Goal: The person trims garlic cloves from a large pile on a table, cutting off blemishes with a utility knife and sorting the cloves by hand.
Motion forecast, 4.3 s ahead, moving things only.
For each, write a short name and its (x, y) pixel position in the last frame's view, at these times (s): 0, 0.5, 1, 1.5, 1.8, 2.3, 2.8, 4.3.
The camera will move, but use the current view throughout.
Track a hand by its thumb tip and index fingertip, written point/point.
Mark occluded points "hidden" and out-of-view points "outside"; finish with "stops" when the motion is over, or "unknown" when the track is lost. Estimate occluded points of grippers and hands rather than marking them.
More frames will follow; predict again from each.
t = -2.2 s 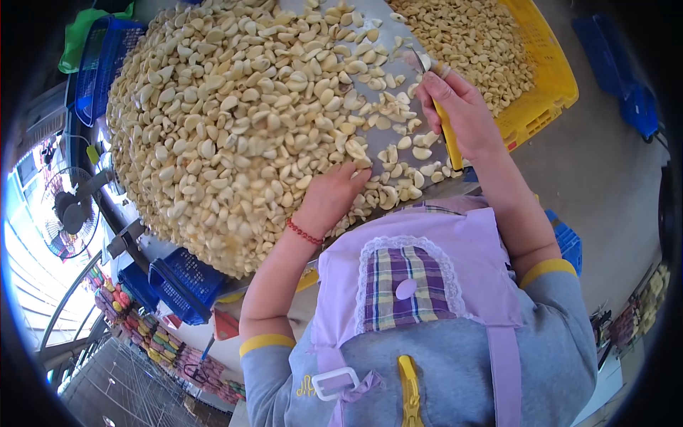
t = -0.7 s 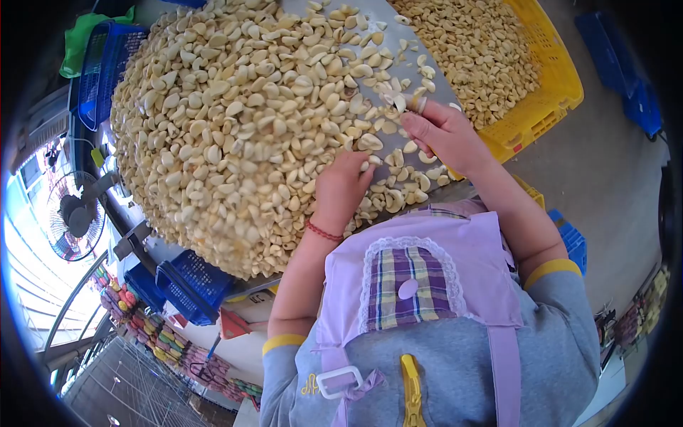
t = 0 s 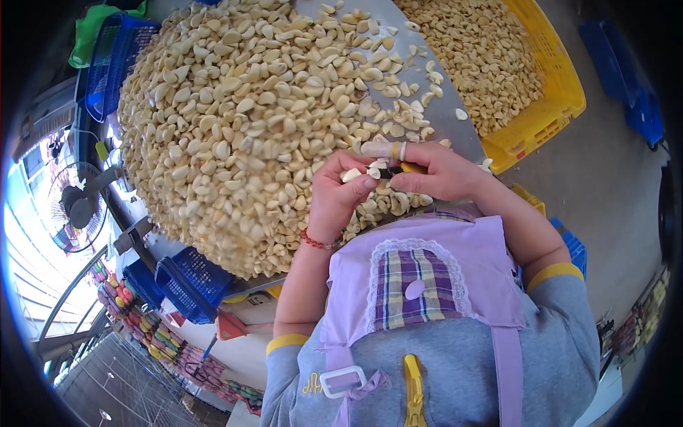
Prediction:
yellow utility knife: (412, 168) (428, 139) (467, 115) (421, 146) (404, 156) (412, 153) (409, 146) (426, 140)
pale garlic clove: hidden hidden (280, 125) (312, 163) (330, 185) (243, 240) hidden hidden
left hand: (371, 178)/(360, 173) (273, 143)/(273, 140) (278, 101)/(274, 87) (330, 153)/(325, 143) (334, 158)/(339, 154) (219, 230)/(229, 212) (157, 255)/(137, 267) (358, 147)/(348, 134)
right hand: (393, 180)/(372, 151) (408, 118)/(392, 106) (461, 80)/(452, 94) (400, 128)/(387, 116) (382, 166)/(370, 136) (390, 139)/(375, 121) (386, 124)/(375, 110) (408, 112)/(394, 102)

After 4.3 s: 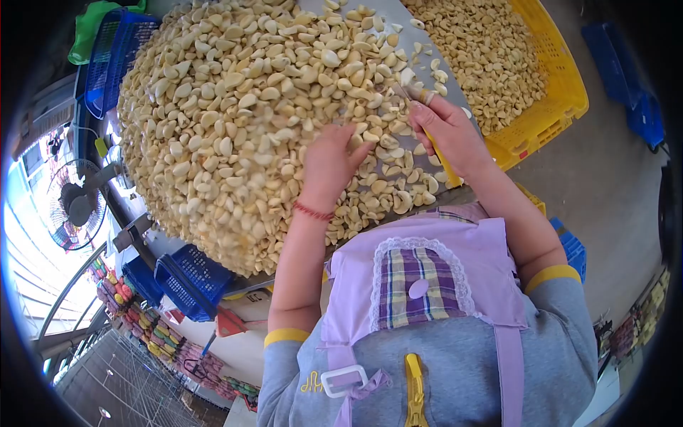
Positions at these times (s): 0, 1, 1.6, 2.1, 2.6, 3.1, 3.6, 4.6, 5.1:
yellow utility knife: (431, 139) (435, 138) (436, 137) (415, 137) (424, 153) (414, 152) (419, 152) (398, 159) (414, 159)
pale garlic clove: hidden (297, 157) (312, 157) (324, 157) (193, 264) hidden hidden hidden hidden
pale garlic clove: hidden hidden hidden (350, 139) (158, 253) hidden hidden hidden hidden
pale garlic clove: hidden hidden hidden hidden hidden hidden hidden (334, 179) (300, 180)
pale garlic clove: hidden hidden hidden hidden hidden hidden hidden (360, 146) (323, 166)
left hand: (362, 145)/(352, 131) (327, 155)/(328, 152) (337, 145)/(335, 134) (348, 150)/(344, 141) (166, 265)/(159, 258) (239, 212)/(225, 206) (300, 153)/(294, 150) (358, 161)/(350, 159) (318, 172)/(310, 169)
right hand: (413, 110)/(399, 99) (416, 106)/(401, 101) (417, 101)/(413, 117) (399, 140)/(386, 113) (399, 126)/(383, 112) (389, 126)/(377, 117) (396, 125)/(383, 116) (377, 167)/(375, 154) (386, 139)/(371, 124)

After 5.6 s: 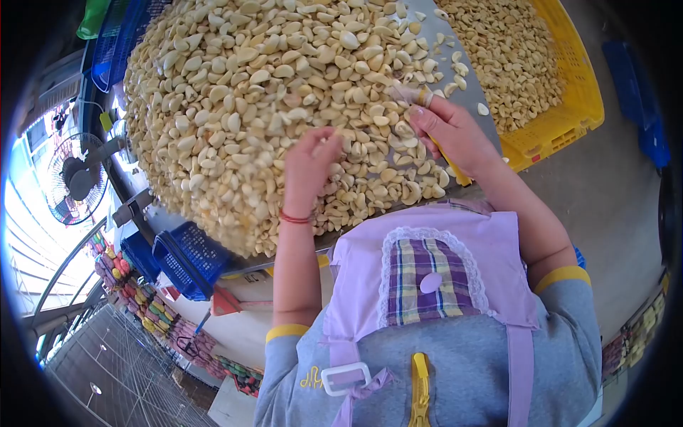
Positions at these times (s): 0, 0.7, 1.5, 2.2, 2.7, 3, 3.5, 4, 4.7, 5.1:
yellow utility knife: (438, 143) (442, 142) (415, 157) (446, 134) (443, 137) (432, 140) (412, 167) (425, 131) (457, 131) (457, 126)
pale garlic clove: (296, 168) (278, 176) (352, 171) (173, 257) hidden hidden hidden hidden hidden hidden
pale garlic clove: (316, 164) (293, 182) (335, 150) (164, 251) hidden hidden hidden hidden hidden hidden
pale garlic clove: hidden hidden (366, 138) (150, 242) hidden hidden hidden hidden hidden hidden
pale garlic clove: hidden hidden hidden hidden hidden (335, 146) (369, 160) hidden hidden hidden
left hand: (330, 141)/(331, 134) (294, 171)/(301, 169) (351, 149)/(352, 147) (154, 252)/(155, 243) (289, 162)/(281, 149) (329, 153)/(325, 140) (361, 177)/(362, 166) (288, 131)/(276, 123) (350, 108)/(348, 101) (367, 131)/(360, 119)
right hand: (414, 112)/(399, 104) (421, 107)/(413, 116) (394, 172)/(385, 120) (426, 106)/(415, 83) (425, 103)/(418, 110) (406, 138)/(399, 110) (390, 163)/(373, 128) (403, 127)/(392, 105) (438, 104)/(424, 97) (437, 100)/(424, 91)

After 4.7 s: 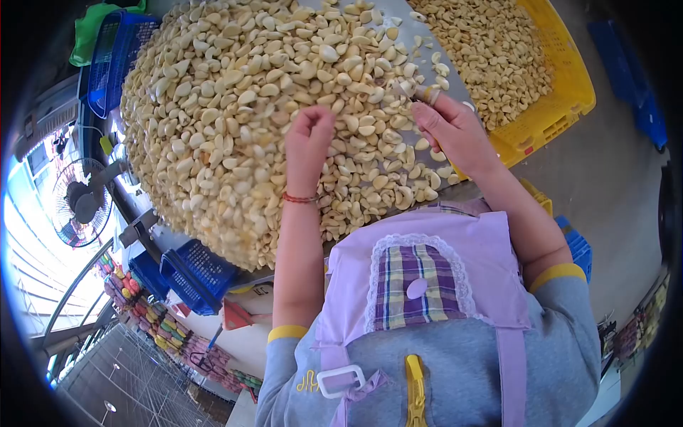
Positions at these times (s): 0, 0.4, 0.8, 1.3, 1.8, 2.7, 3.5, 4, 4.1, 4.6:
yellow utility knife: (438, 133) (438, 128) (420, 134) (414, 158) (440, 126) (416, 130) (408, 144) (417, 121) (409, 127) (396, 169)
pale garlic clove: hidden (349, 134) (346, 138) (353, 179) (336, 182) (302, 189) hidden hidden hidden hidden
pale garlic clove: hidden hidden hidden hidden hidden hidden (350, 155) (335, 167) (331, 170) (315, 182)
pale garlic clove: hidden hidden hidden hidden hidden hidden hidden hidden (342, 173) (347, 154)
left hand: (334, 121)/(333, 113) (354, 141)/(346, 129) (350, 143)/(348, 123) (346, 185)/(353, 174) (363, 144)/(354, 132) (304, 188)/(306, 169) (343, 159)/(343, 159) (327, 188)/(320, 172) (343, 184)/(336, 168) (340, 167)/(341, 160)
right hand: (415, 108)/(403, 103) (414, 104)/(403, 97) (397, 137)/(386, 108) (389, 155)/(374, 129) (417, 103)/(405, 87) (390, 130)/(374, 105) (389, 154)/(373, 125) (395, 122)/(382, 101) (390, 129)/(378, 108) (379, 182)/(360, 140)

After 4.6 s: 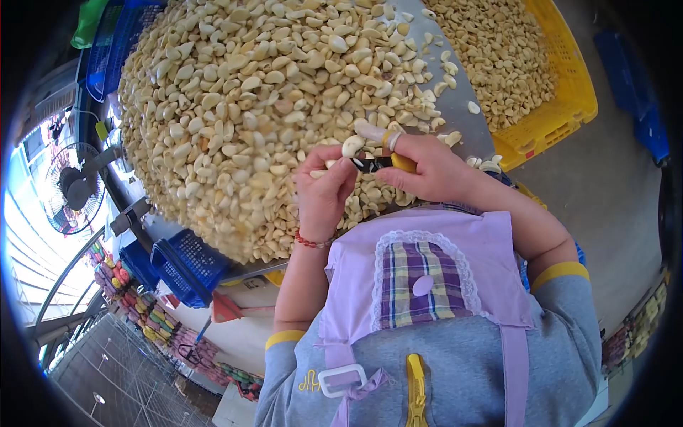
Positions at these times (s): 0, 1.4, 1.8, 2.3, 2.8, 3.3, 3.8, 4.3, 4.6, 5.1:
yellow utility knife: (402, 163) (440, 131) (455, 122) (492, 110) (466, 119) (466, 111) (469, 110) (432, 137) (438, 128) (455, 114)
pale garlic clove: hidden hidden (319, 180) (325, 157) (337, 134) (345, 147) hidden hidden hidden hidden
pale garlic clove: hidden hidden hidden hidden (370, 117) (325, 132) hidden hidden hidden hidden
pale garlic clove: hidden hidden hidden hidden hidden hidden (387, 122) (398, 119) (364, 148) hidden
left hand: (346, 159)/(347, 152) (318, 172)/(305, 177) (339, 181)/(331, 171) (330, 147)/(334, 142) (361, 124)/(361, 122) (339, 137)/(351, 134) (387, 128)/(380, 120) (389, 126)/(384, 121) (352, 142)/(367, 138) (359, 90)/(348, 85)
right hand: (385, 176)/(367, 133) (426, 95)/(429, 116) (440, 85)/(440, 102) (486, 67)/(480, 86) (438, 96)/(428, 82) (442, 86)/(428, 70) (451, 85)/(437, 71) (413, 147)/(399, 113) (414, 123)/(406, 103) (431, 96)/(418, 88)

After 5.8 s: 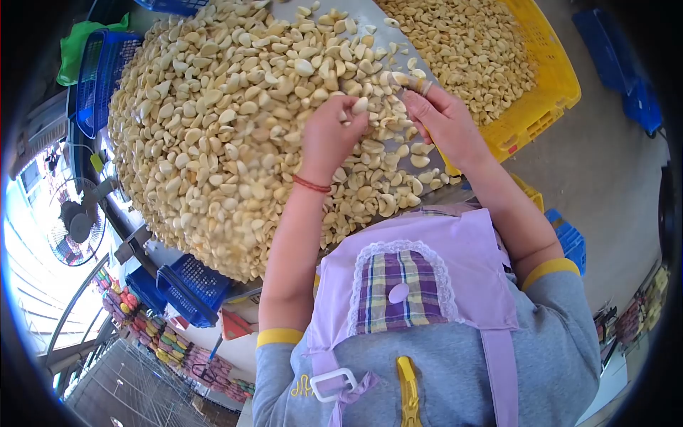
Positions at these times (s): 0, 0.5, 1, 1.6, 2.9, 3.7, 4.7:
yellow utility knife: (429, 130) (396, 146) (406, 158) (388, 142) (440, 101) (427, 113) (400, 151)
pale garlic clove: (360, 105) (348, 127) (325, 144) hidden hidden hidden hidden
pale garlic clove: hidden hidden hidden hidden hidden (384, 145) (359, 136)
left hand: (358, 113)/(353, 103) (346, 141)/(338, 136) (315, 151)/(310, 148) (151, 288)/(139, 298) (362, 138)/(357, 122) (379, 154)/(373, 142) (359, 151)/(345, 134)
right hand: (406, 98)/(394, 91) (375, 154)/(363, 112) (382, 130)/(370, 111) (368, 147)/(366, 129) (416, 96)/(419, 92) (404, 111)/(405, 98) (381, 164)/(366, 122)

